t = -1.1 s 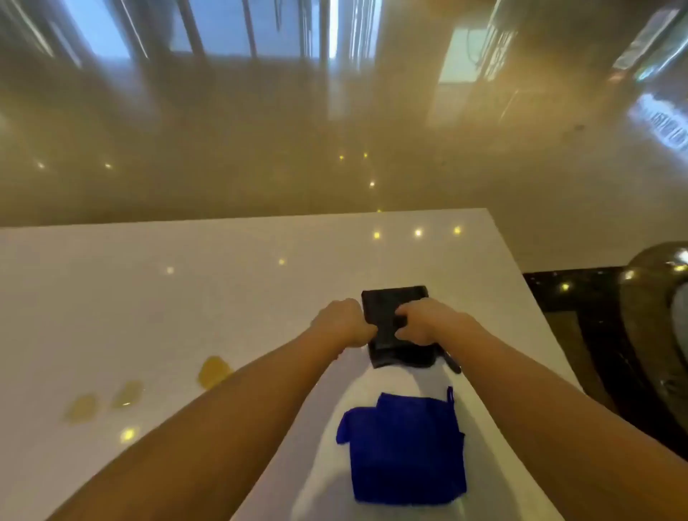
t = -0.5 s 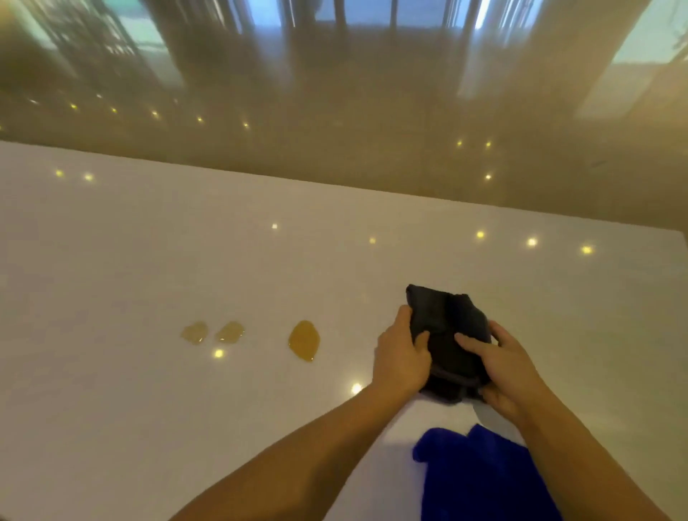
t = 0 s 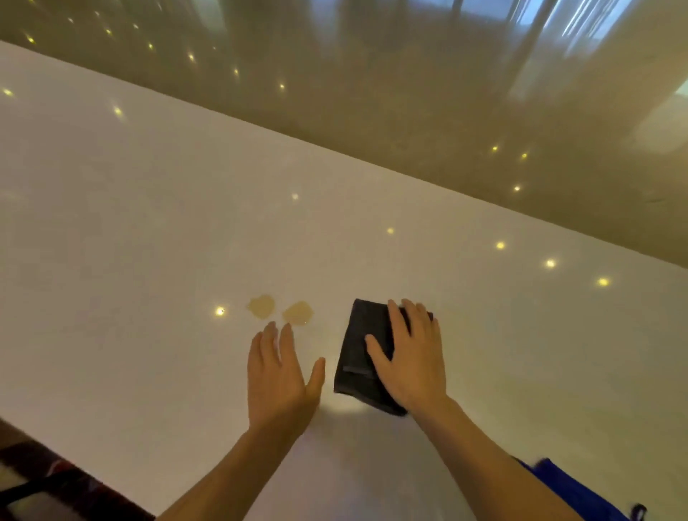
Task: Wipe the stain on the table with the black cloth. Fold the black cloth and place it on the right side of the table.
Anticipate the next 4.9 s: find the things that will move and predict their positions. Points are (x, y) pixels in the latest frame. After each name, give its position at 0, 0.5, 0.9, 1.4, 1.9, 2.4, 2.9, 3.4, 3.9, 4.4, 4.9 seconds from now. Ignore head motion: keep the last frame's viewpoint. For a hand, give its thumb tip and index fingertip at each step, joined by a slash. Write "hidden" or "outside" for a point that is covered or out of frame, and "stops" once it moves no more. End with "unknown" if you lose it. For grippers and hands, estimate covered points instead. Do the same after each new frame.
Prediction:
black folded cloth: (382, 357) (379, 397) (412, 285) (398, 309) (288, 316) (304, 267) (294, 265) (404, 373) (400, 367) (568, 393) (576, 398)
blue cloth: (575, 496) (575, 496) (575, 496) (575, 496) (575, 496) (575, 496) (575, 496) (575, 496) (575, 496) (575, 496) outside
left hand: (321, 357)/(287, 328) (303, 381)/(267, 346) (303, 382)/(269, 345) (305, 381)/(271, 346) (307, 382)/(273, 354) (306, 382)/(270, 347) (303, 384)/(266, 344) (305, 383)/(267, 344) (392, 380)/(369, 370) (550, 383)/(534, 354) outside/(521, 515)
right hand: (371, 335)/(393, 306) (338, 396)/(363, 355) (377, 279)/(400, 252) (379, 299)/(372, 296) (261, 282)/(256, 263) (272, 278)/(272, 247) (265, 277)/(261, 248) (376, 392)/(363, 355) (425, 366)/(430, 363) (681, 438)/(668, 422) outside

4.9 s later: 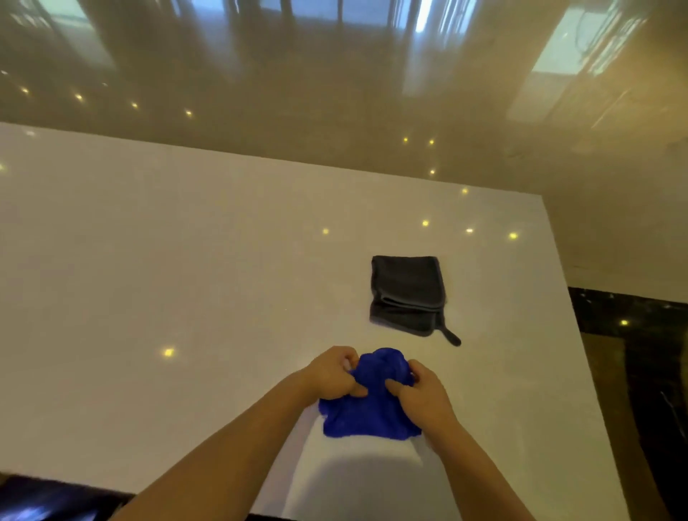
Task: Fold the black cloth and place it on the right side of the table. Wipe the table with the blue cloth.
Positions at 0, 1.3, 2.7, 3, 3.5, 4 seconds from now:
blue cloth: (372, 397) (278, 331) (228, 251) (205, 324) (183, 321) (288, 402)
left hand: (361, 391)/(356, 376) (131, 350)/(88, 343) (131, 351)/(91, 343) (130, 354)/(88, 345) (117, 355)/(87, 346) (255, 418)/(231, 405)
right hand: (390, 385)/(390, 376) (243, 350)/(246, 314) (180, 260)/(204, 233) (169, 348)/(165, 317) (134, 354)/(148, 314) (245, 440)/(272, 377)

